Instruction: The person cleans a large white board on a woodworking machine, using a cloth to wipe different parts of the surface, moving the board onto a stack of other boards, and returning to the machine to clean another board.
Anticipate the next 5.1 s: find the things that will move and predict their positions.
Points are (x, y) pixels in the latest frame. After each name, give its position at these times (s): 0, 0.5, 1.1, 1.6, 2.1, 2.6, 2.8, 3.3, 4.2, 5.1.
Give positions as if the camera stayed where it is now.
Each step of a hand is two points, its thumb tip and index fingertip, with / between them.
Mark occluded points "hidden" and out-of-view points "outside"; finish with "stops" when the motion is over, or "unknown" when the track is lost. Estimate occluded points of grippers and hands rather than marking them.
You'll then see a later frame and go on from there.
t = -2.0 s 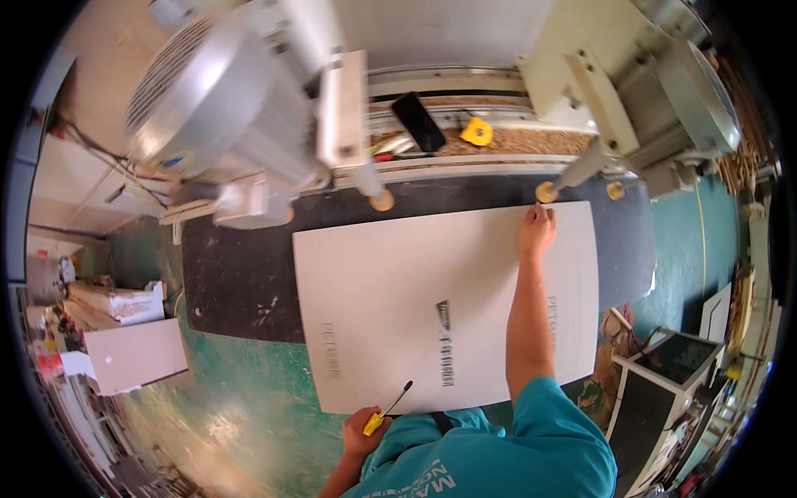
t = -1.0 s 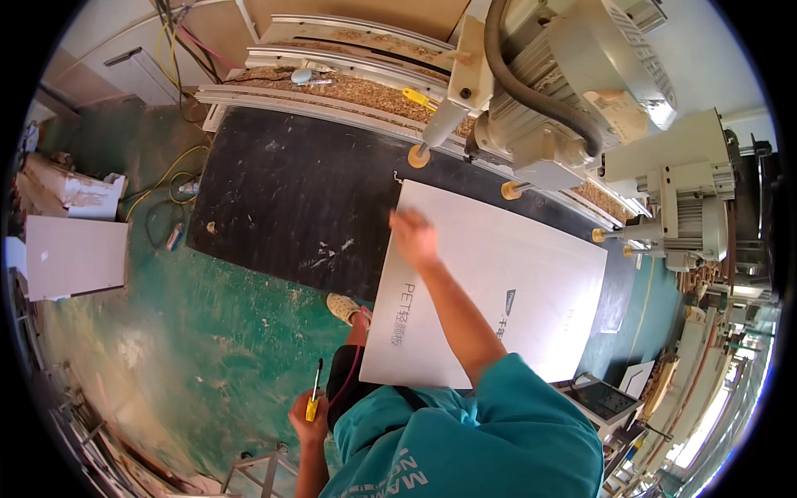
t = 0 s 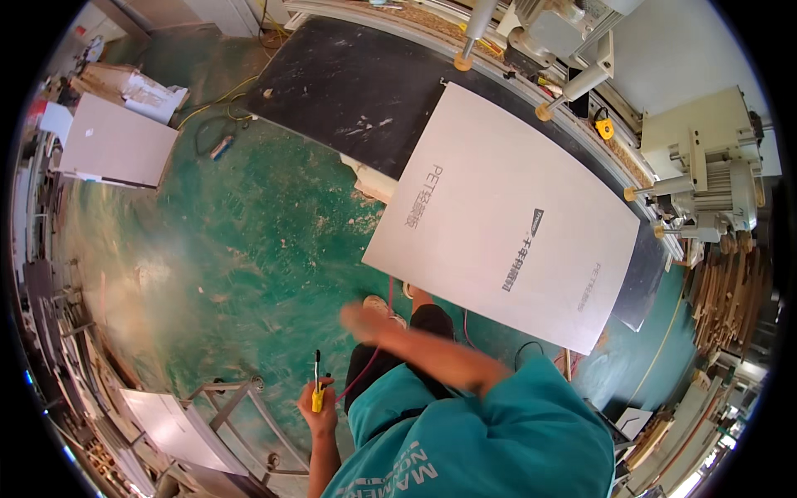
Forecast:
yellow air blow gun with pink hose: (318, 398) (315, 434) (368, 374) (487, 356) (489, 332) (484, 340) (482, 334) (496, 321) (466, 376) (439, 286)
small metal scraper blade: hidden hidden (538, 276) (633, 233) (618, 215) (610, 240) (608, 242) (610, 243) (547, 364) (585, 336)
left hand: (328, 389)/(329, 384) (322, 424)/(322, 421) (385, 378)/(375, 380) (496, 357)/(488, 353) (487, 323)/(490, 323) (489, 329)/(486, 326) (490, 329)/(486, 324) (507, 321)/(500, 318) (476, 383)/(466, 380) (453, 297)/(433, 289)
right hand: (351, 321)/(352, 320) (383, 255)/(387, 253) (537, 281)/(537, 276) (632, 242)/(632, 239) (618, 229)/(618, 227) (616, 248)/(616, 247) (611, 259)/(610, 256) (611, 260)/(610, 258) (553, 365)/(552, 362) (576, 345)/(577, 341)

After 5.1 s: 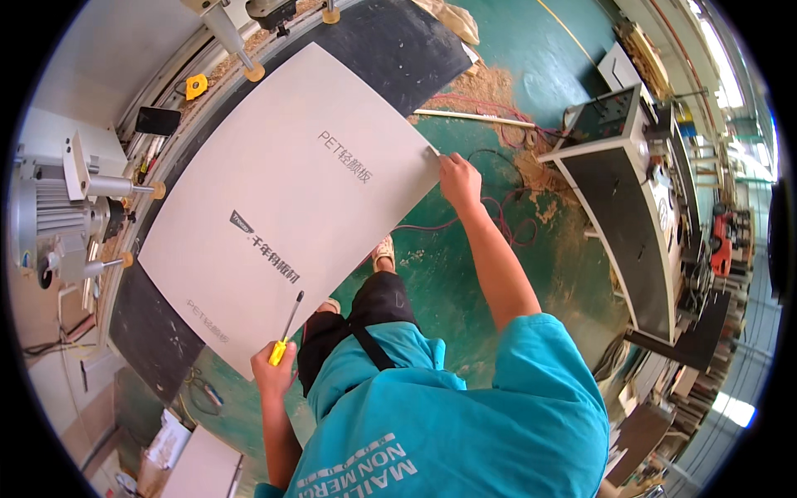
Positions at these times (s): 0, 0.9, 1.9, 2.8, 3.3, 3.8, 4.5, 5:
yellow air blow gun with pink hose: (278, 352) (277, 360) (201, 419) (205, 426) (208, 408) (228, 391) (240, 363) (224, 441)
small metal scraper blade: (436, 153) (438, 153) (304, 288) (243, 390) (227, 277) (225, 339) (366, 179) hidden
left hand: (291, 344)/(283, 353) (292, 358)/(287, 366) (210, 417)/(212, 420) (208, 422)/(213, 427) (215, 406)/(219, 412) (236, 385)/(241, 392) (256, 361)/(258, 370) (222, 433)/(227, 431)
right hand: (442, 170)/(438, 166) (449, 161)/(447, 159) (306, 306)/(306, 306) (252, 393)/(252, 390) (233, 279)/(230, 274) (235, 337)/(230, 332) (378, 180)/(376, 177) unknown

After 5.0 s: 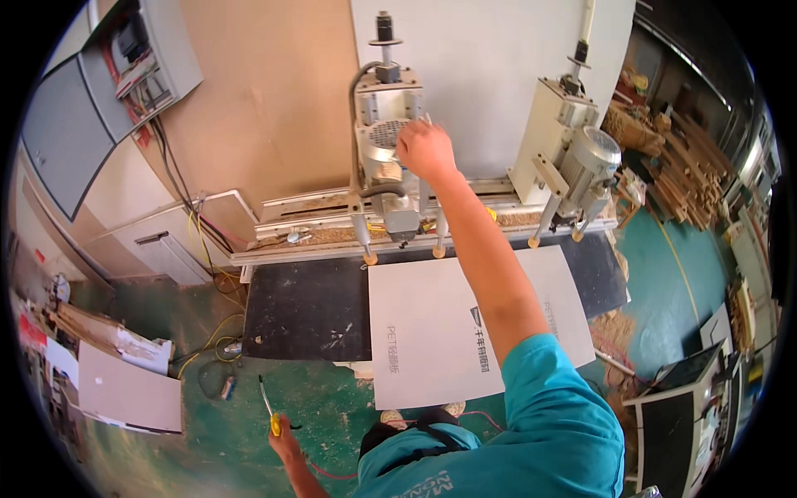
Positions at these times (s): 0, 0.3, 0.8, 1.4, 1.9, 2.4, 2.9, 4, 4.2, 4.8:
large white board: (473, 324) (473, 324) (473, 324) (501, 272) (507, 262) (493, 303) (487, 330) (481, 329) stops
yellow air blow gun with pink hose: (275, 425) (345, 383) (576, 406) (688, 342) (586, 373) (575, 383) (580, 389) (617, 366) (545, 392) (354, 389)
left hand: (285, 419)/(287, 422) (358, 389)/(352, 378) (492, 392)/(497, 371) (503, 278)/(509, 258) (555, 243)/(531, 232) (541, 232)/(508, 235) (498, 267)/(484, 263) (342, 458)/(327, 456) (394, 411)/(382, 400) (370, 386)/(366, 390)
right hand: (406, 141)/(405, 139) (393, 311)/(391, 288) (582, 404)/(576, 404) (688, 346)/(679, 345) (593, 373)/(586, 375) (580, 375)/(571, 371) (578, 379)/(570, 380) (608, 374)/(611, 379) (543, 400)/(546, 402) (381, 173)/(387, 152)

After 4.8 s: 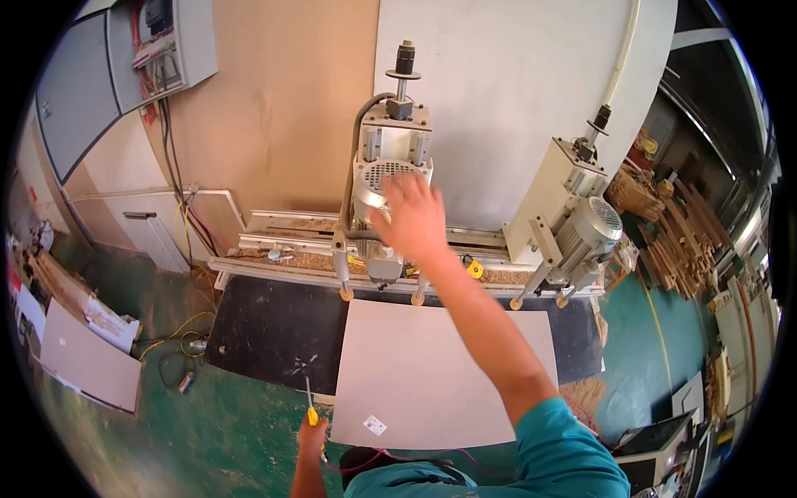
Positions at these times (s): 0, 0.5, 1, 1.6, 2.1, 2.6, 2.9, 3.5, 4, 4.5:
yellow air blow gun with pink hose: (313, 416) (324, 434) (351, 445) (309, 464) (259, 481) (269, 487) (290, 493) (374, 464) (442, 485) (438, 482)
small metal scraper blade: hidden (466, 307) (547, 314) (451, 317) (360, 312) (341, 459) (369, 457) (427, 446) (534, 302) (531, 340)
left hand: (329, 417)/(324, 419) (333, 440)/(327, 443) (363, 447)/(357, 446) (319, 461)/(315, 461) (269, 476)/(270, 477) (281, 481)/(281, 481) (302, 488)/(303, 486) (388, 464)/(385, 463) (451, 481)/(446, 481) (448, 476)/(443, 478)
right hand: (376, 219)/(387, 197) (468, 314)/(464, 311) (546, 318)/(546, 316) (448, 320)/(447, 319) (363, 313)/(362, 311) (346, 466)/(343, 464) (377, 460)/(377, 456) (441, 447)/(436, 442) (532, 307)/(533, 307) (540, 345)/(539, 344)

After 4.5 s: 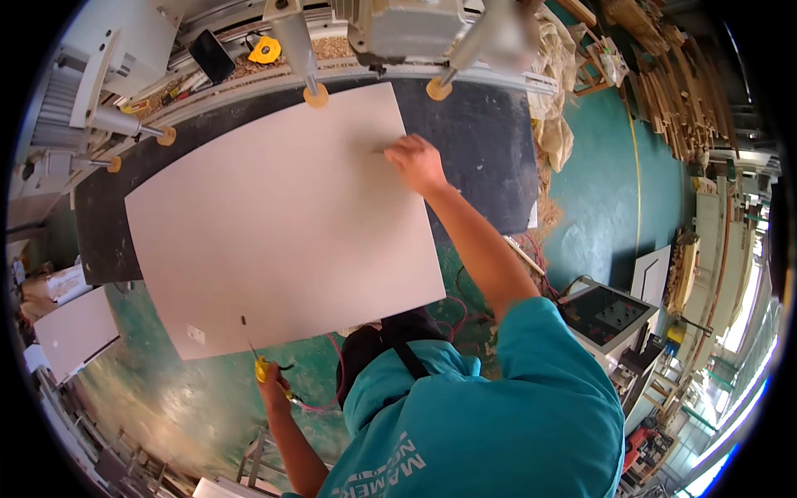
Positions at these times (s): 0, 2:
yellow air blow gun with pink hose: (261, 370) (170, 412)
small metal scraper blade: (379, 152) (178, 344)
left hand: (271, 363)/(270, 362) (174, 414)/(177, 415)
right hand: (397, 161)/(394, 161) (183, 352)/(184, 347)

